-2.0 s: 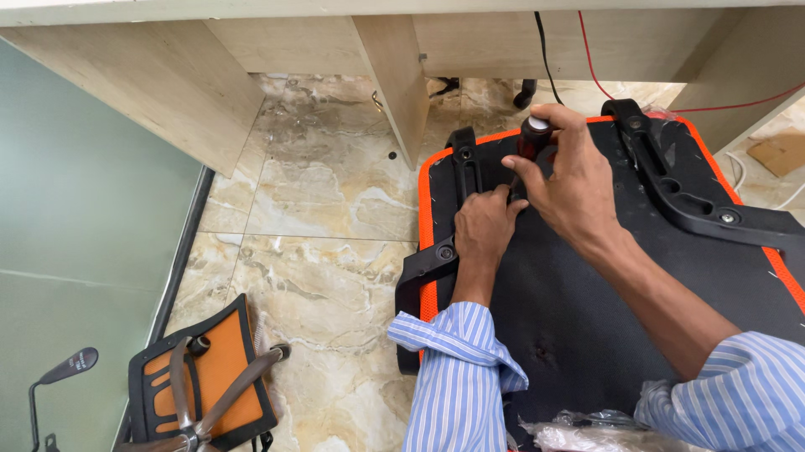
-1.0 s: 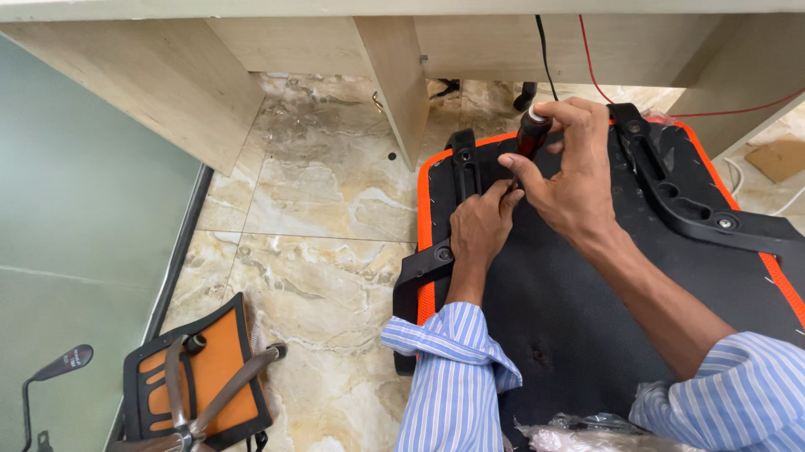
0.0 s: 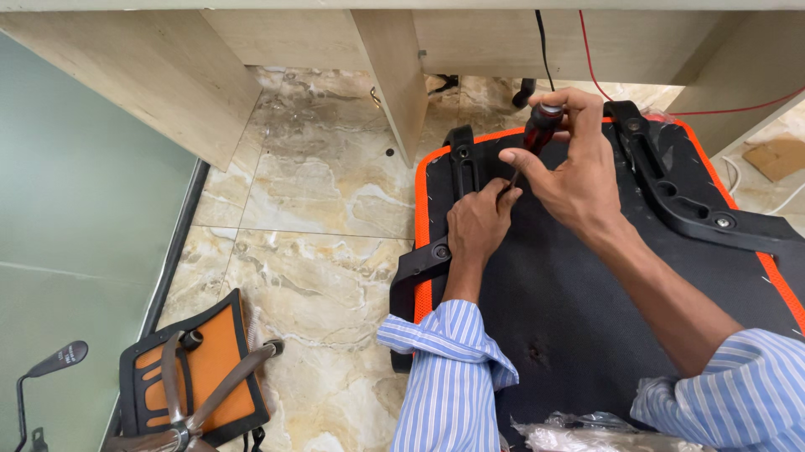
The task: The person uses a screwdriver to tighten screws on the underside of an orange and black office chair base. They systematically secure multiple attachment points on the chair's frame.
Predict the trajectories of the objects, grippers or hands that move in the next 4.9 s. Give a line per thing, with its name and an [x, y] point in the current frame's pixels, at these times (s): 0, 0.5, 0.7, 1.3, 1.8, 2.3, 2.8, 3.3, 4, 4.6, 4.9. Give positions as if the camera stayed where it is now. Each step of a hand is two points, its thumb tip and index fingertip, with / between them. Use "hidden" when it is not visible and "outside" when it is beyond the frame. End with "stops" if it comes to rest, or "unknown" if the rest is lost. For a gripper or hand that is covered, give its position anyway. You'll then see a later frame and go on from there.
right hand: [504, 152]/[548, 100] [508, 150]/[533, 99] [509, 145]/[544, 108] [508, 154]/[551, 111] [524, 152]/[554, 113] [514, 158]/[559, 110] [519, 141]/[561, 101] [527, 144]/[540, 102] [525, 145]/[549, 112] [507, 152]/[539, 106] [510, 153]/[534, 99]

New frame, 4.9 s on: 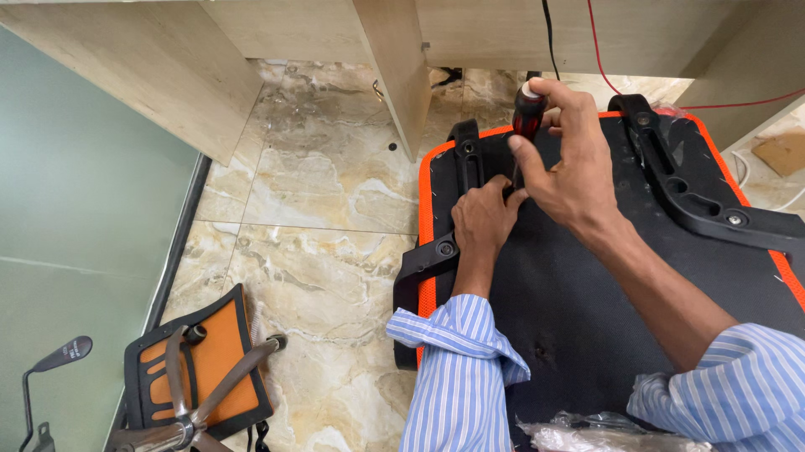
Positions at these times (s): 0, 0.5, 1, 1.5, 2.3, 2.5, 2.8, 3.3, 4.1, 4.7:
red and black screwdriver: [526, 123] [539, 130] [537, 125] [547, 131] [535, 133] [548, 130] [576, 135] [625, 155] [650, 245] [678, 280]
left hand: [528, 192]/[507, 189] [531, 198]/[512, 195] [530, 190]/[505, 203] [533, 191]/[508, 203] [539, 198]/[512, 205] [538, 198]/[515, 202] [540, 200]/[511, 198] [539, 206]/[520, 213] [491, 217]/[510, 225] [519, 220]/[540, 234]
right hand: [514, 143]/[538, 87] [530, 136]/[547, 86] [521, 136]/[547, 85] [526, 133]/[574, 99] [520, 147]/[545, 91] [534, 144]/[567, 85] [565, 138]/[616, 81] [619, 154]/[687, 103] [695, 209]/[712, 188] [686, 220]/[689, 201]

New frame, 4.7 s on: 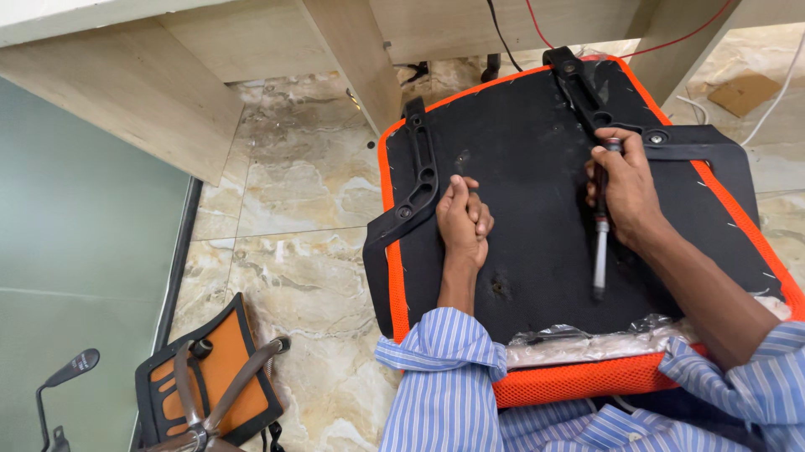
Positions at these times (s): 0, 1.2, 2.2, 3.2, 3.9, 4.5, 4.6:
red and black screwdriver: [604, 207] [546, 207] [544, 203] [535, 178] [447, 224] [439, 236] [440, 235]
orange and black chair seat with armrests: [560, 210] [560, 210] [535, 224] [596, 249] [575, 251] [571, 270] [571, 270]
left hand: [455, 178]/[476, 187] [446, 192]/[472, 203] [351, 229]/[351, 236] [402, 265]/[401, 284] [413, 276]/[404, 265] [428, 274]/[423, 261] [429, 275]/[424, 265]
right hand: [597, 151]/[599, 136] [515, 203]/[528, 149] [515, 198]/[522, 150] [524, 137]/[523, 107] [453, 203]/[446, 158] [434, 226]/[431, 183] [434, 226]/[432, 183]

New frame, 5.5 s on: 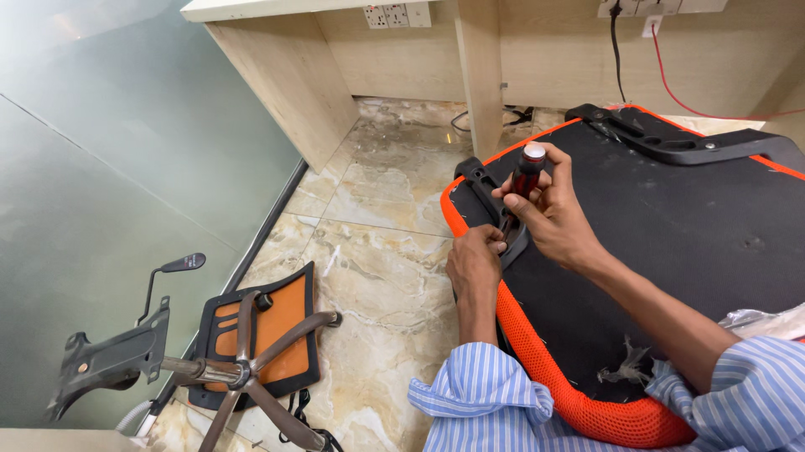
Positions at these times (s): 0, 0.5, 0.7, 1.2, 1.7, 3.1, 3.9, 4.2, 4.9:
left hand: [497, 241]/[499, 239] [500, 242]/[500, 239] [503, 243]/[504, 239] [504, 240]/[503, 234] [486, 240]/[491, 229] [518, 231]/[511, 240] [506, 233]/[505, 247] [507, 236]/[505, 236] [516, 237]/[505, 242]
right hand: [509, 197]/[531, 150] [502, 193]/[535, 142] [494, 195]/[536, 140] [502, 188]/[535, 134] [516, 195]/[538, 150] [496, 192]/[528, 155] [483, 184]/[523, 169] [477, 180]/[509, 180] [493, 178]/[509, 182]

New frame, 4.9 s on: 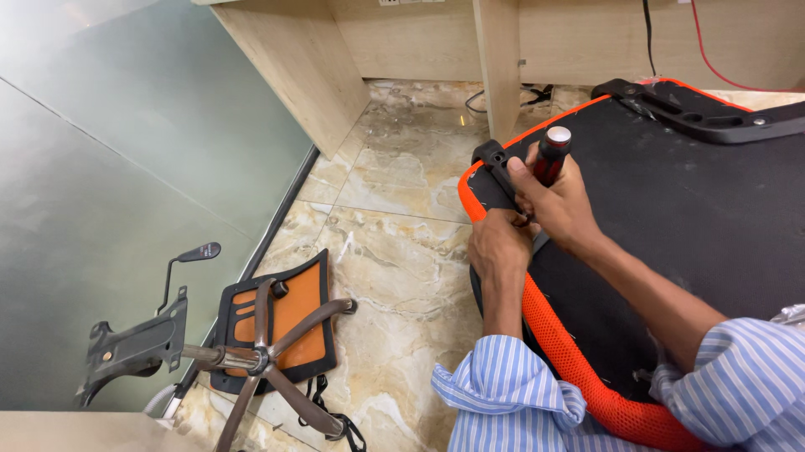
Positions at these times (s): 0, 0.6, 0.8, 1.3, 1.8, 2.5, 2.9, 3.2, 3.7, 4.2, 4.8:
red and black screwdriver: [546, 166] [551, 164] [548, 165] [532, 190] [531, 157] [540, 168] [546, 157] [534, 157] [527, 157] [527, 161] [525, 165]
left hand: [536, 225]/[524, 230] [535, 228]/[523, 224] [532, 228]/[520, 221] [524, 230]/[520, 232] [520, 222]/[518, 225] [530, 227]/[522, 234] [525, 222]/[519, 234] [535, 230]/[519, 237] [533, 229]/[522, 228] [529, 231]/[521, 237] [519, 215]/[519, 229]
right hand: [512, 163]/[530, 168] [522, 172]/[544, 164] [523, 167]/[540, 159] [486, 190]/[518, 198] [508, 163]/[536, 145] [502, 172]/[526, 174] [522, 171]/[538, 162] [512, 179]/[533, 169] [523, 180]/[522, 147] [513, 193]/[526, 173] [506, 196]/[533, 163]

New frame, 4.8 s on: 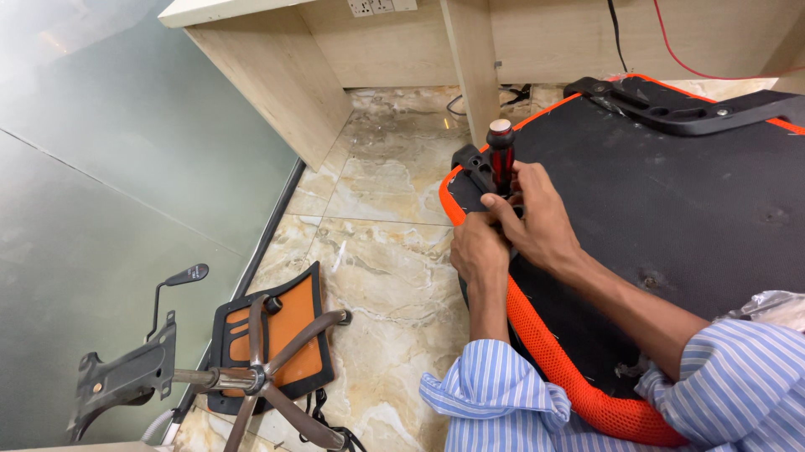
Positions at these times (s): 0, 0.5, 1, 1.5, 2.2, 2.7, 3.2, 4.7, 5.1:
red and black screwdriver: [502, 166] [500, 175] [507, 173] [508, 172] [499, 178] [497, 177] [495, 185] [515, 169] [509, 169]
left hand: [501, 216]/[501, 229] [513, 231]/[506, 239] [513, 230]/[507, 236] [515, 233]/[506, 240] [520, 235]/[504, 249] [494, 218]/[499, 231] [494, 222]/[497, 241] [510, 227]/[501, 227] [514, 226]/[511, 223]
right hand: [485, 197]/[509, 164] [486, 202]/[487, 186] [487, 197]/[516, 193] [493, 199]/[494, 178] [494, 203]/[487, 180] [490, 205]/[497, 173] [479, 218]/[500, 180] [500, 196]/[510, 173] [500, 198]/[503, 171]

